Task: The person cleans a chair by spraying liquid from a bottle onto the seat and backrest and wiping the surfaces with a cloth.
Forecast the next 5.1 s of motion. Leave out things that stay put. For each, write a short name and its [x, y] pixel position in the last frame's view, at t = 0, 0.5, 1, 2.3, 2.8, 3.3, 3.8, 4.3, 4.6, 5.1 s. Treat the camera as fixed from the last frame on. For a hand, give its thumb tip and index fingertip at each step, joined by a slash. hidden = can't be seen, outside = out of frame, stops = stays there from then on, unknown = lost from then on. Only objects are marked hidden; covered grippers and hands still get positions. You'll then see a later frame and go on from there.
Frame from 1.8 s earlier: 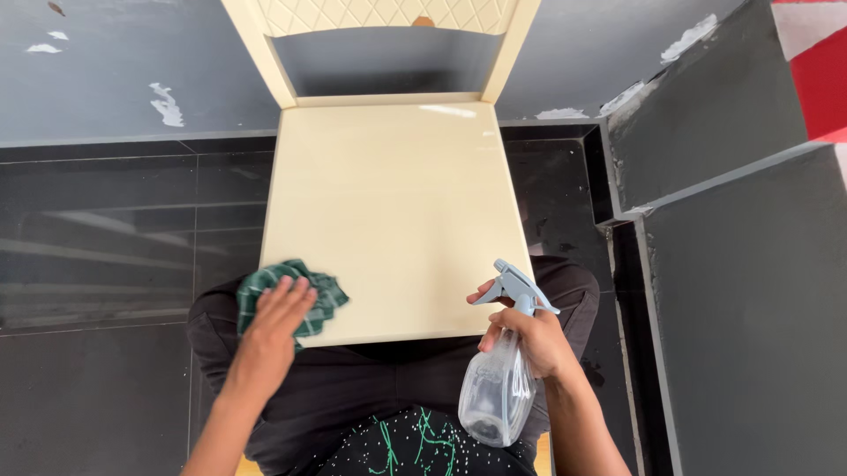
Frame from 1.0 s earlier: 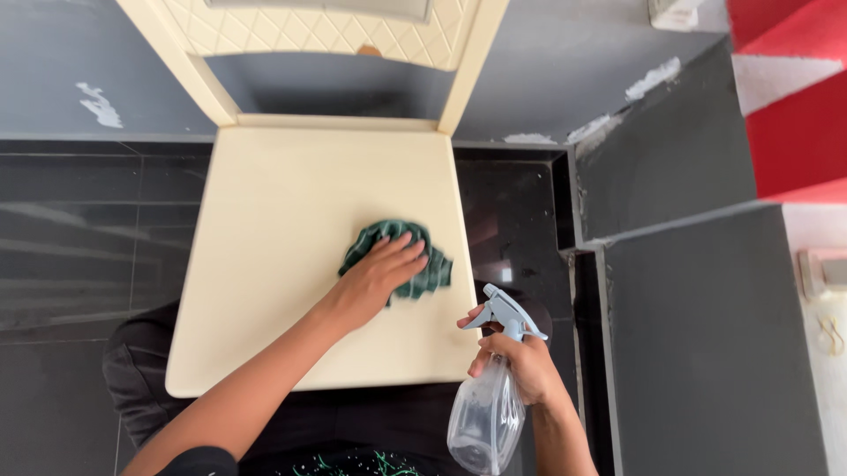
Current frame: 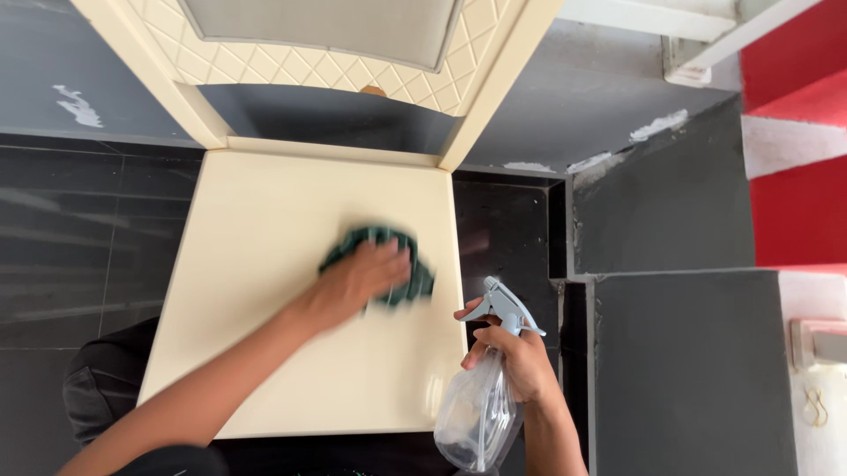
green checked cloth: [379, 264] [426, 196] [244, 233] [242, 314] [235, 389] [259, 303] [253, 327] [247, 372] [269, 268] [235, 385]
clear spray bottle with blue trigger: [486, 387] [474, 387] [406, 392] [354, 440] [350, 454] [362, 453] [350, 427] [360, 401] [361, 402] [361, 408]
left hand: [384, 279]/[409, 268] [412, 209]/[451, 199] [241, 248]/[267, 222] [235, 330]/[265, 303] [230, 408]/[258, 382] [256, 318]/[285, 295] [249, 346]/[274, 313] [242, 396]/[269, 358] [259, 285]/[291, 257] [224, 412]/[255, 373]
right hand: [485, 334]/[469, 310] [482, 332]/[470, 305] [401, 336]/[392, 306] [339, 386]/[333, 355] [339, 397]/[324, 367] [353, 395]/[342, 364] [339, 373]/[328, 344] [351, 354]/[339, 327] [355, 353]/[345, 325] [351, 356]/[341, 333]

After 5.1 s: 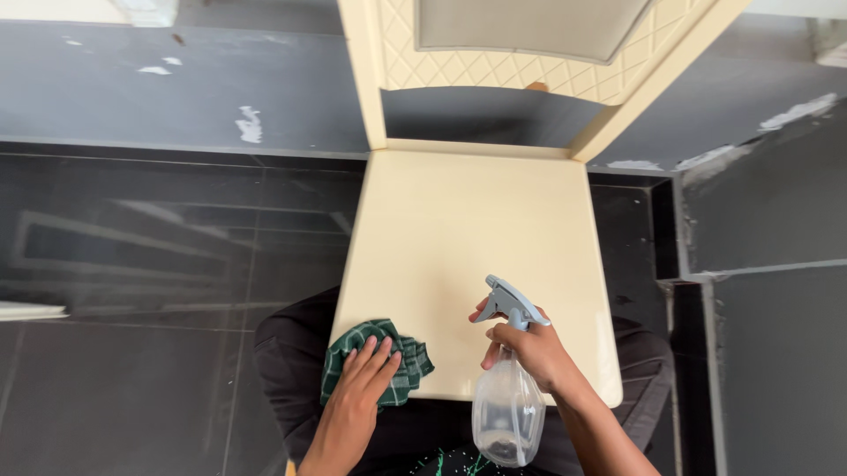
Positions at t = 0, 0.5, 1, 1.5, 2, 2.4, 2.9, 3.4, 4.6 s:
green checked cloth: [377, 361] [424, 270] [398, 315] [411, 311] [409, 291] [393, 341] [454, 286] [470, 362] [518, 364]
clear spray bottle with blue trigger: [508, 381] [534, 406] [546, 411] [533, 399] [529, 396] [536, 409] [583, 412] [597, 418] [618, 436]
left hand: [368, 386]/[395, 351] [415, 292]/[443, 266] [388, 333]/[420, 306] [400, 331]/[435, 305] [402, 307]/[432, 281] [387, 361]/[413, 329] [454, 302]/[479, 283] [467, 381]/[499, 358] [522, 379]/[547, 359]
right hand: [495, 332]/[480, 311] [528, 354]/[516, 327] [538, 363]/[521, 335] [529, 349]/[515, 323] [526, 346]/[515, 322] [531, 359]/[517, 335] [568, 354]/[559, 335] [585, 375]/[571, 347] [617, 393]/[605, 365]

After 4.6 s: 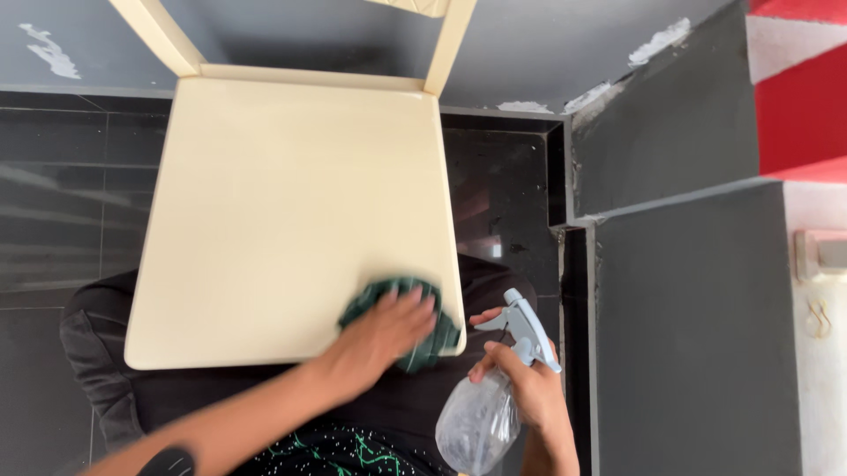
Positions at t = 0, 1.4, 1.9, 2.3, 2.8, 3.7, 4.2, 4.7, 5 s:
green checked cloth: [400, 321] [248, 317] [250, 246] [401, 304] [257, 334] [439, 300] [264, 245] [238, 269] [258, 159]
clear spray bottle with blue trigger: [488, 394] [395, 339] [423, 401] [449, 423] [442, 414] [484, 422] [461, 397] [400, 363] [409, 325]
left hand: [402, 337]/[431, 316] [245, 344]/[271, 307] [248, 265]/[276, 234] [400, 323]/[432, 309] [257, 351]/[283, 327] [436, 321]/[468, 302] [259, 262]/[286, 228] [236, 297]/[259, 256] [252, 177]/[279, 143]
right hand: [492, 349]/[486, 319] [383, 288]/[373, 260] [417, 345]/[416, 301] [453, 370]/[453, 336] [444, 362]/[441, 327] [499, 374]/[498, 339] [467, 346]/[463, 313] [389, 312]/[380, 285] [398, 282]/[388, 259]

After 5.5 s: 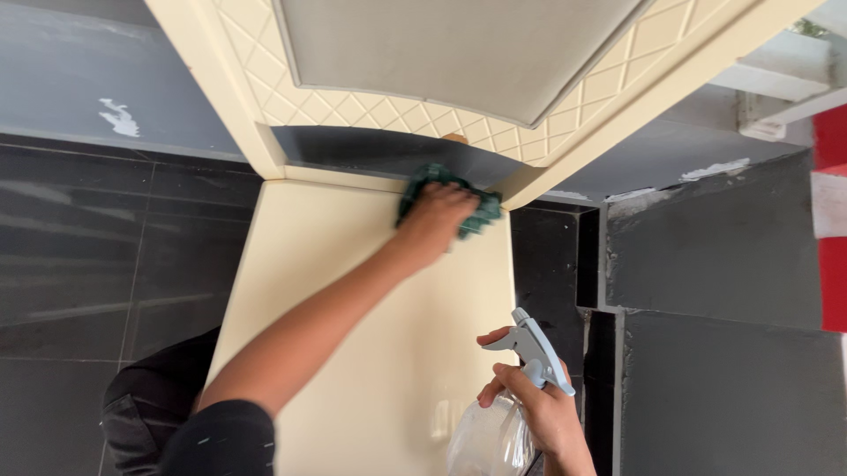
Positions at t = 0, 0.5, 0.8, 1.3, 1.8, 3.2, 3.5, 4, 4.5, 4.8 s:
green checked cloth: [449, 202] [331, 188] [285, 281] [303, 435] [422, 418] [461, 372] [401, 417] [331, 427] [302, 368] [316, 324]
clear spray bottle with blue trigger: [500, 414] [480, 436] [442, 446] outside outside outside outside outside [446, 449] [445, 410]
left hand: [453, 220]/[474, 199] [334, 198]/[356, 175] [276, 302]/[305, 274] [302, 458]/[330, 429] [424, 438]/[453, 418] [454, 391]/[489, 381] [405, 432]/[433, 417] [324, 443]/[357, 420] [304, 377]/[332, 358] [311, 338]/[345, 321]
right hand: [500, 369]/[487, 341] [480, 386]/[468, 351] [436, 398]/[425, 363] [463, 474]/[457, 435] outside/[499, 457] outside/[556, 439] outside/[538, 440] [513, 473]/[509, 424] [432, 411]/[421, 379] [431, 370]/[420, 343]

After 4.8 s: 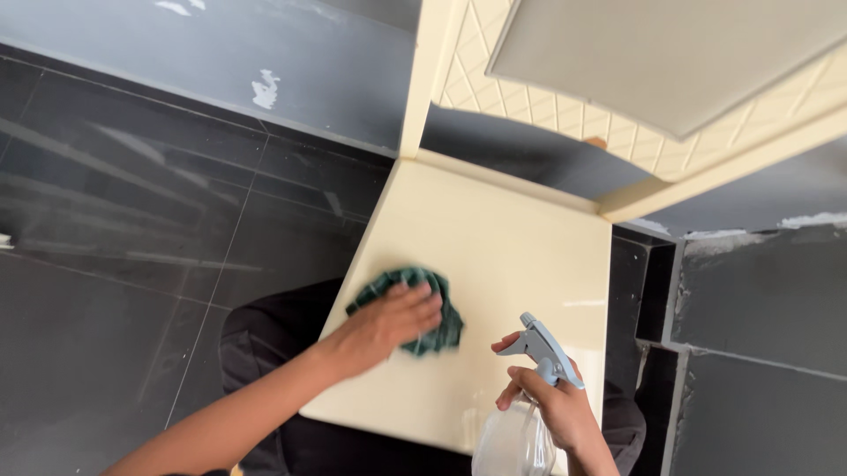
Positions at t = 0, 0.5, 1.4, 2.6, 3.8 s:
green checked cloth: [406, 309] [428, 259] [432, 307] [422, 292] [404, 311]
clear spray bottle with blue trigger: [520, 416] [522, 365] [556, 420] [557, 331] [564, 314]
left hand: [399, 321]/[433, 312] [426, 275]/[459, 261] [428, 320]/[460, 306] [419, 298]/[448, 286] [384, 334]/[410, 312]
right hand: [518, 372]/[506, 346] [516, 310]/[504, 291] [556, 365]/[546, 337] [530, 325]/[592, 292] [564, 392]/[564, 381]

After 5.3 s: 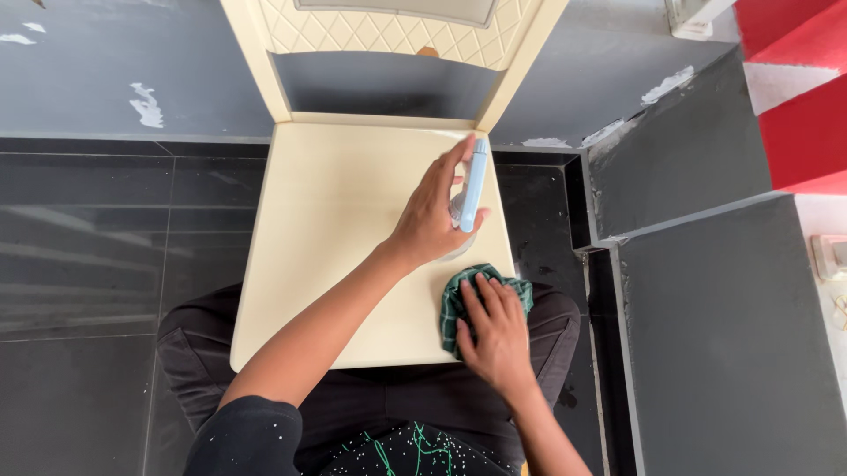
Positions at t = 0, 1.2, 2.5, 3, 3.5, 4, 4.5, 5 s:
green checked cloth: [483, 304] [493, 272] [419, 200] [392, 184] [377, 164] [357, 144] [411, 155] [429, 146]
clear spray bottle with blue trigger: [462, 212] [332, 363] [340, 296] [331, 300] [329, 301] [329, 299] [351, 291] [351, 291]
left hand: [487, 215]/[469, 134] [363, 319]/[364, 289] [350, 236]/[360, 224] [333, 240]/[340, 225] [326, 241]/[332, 226] [316, 241]/[325, 222] [351, 236]/[358, 218] [351, 235]/[361, 219]
right hand: [461, 320]/[466, 280] [465, 276]/[475, 246] [397, 216]/[396, 182] [368, 200]/[367, 166] [355, 175]/[354, 143] [333, 157]/[330, 120] [393, 166]/[390, 132] [407, 149]/[415, 118]

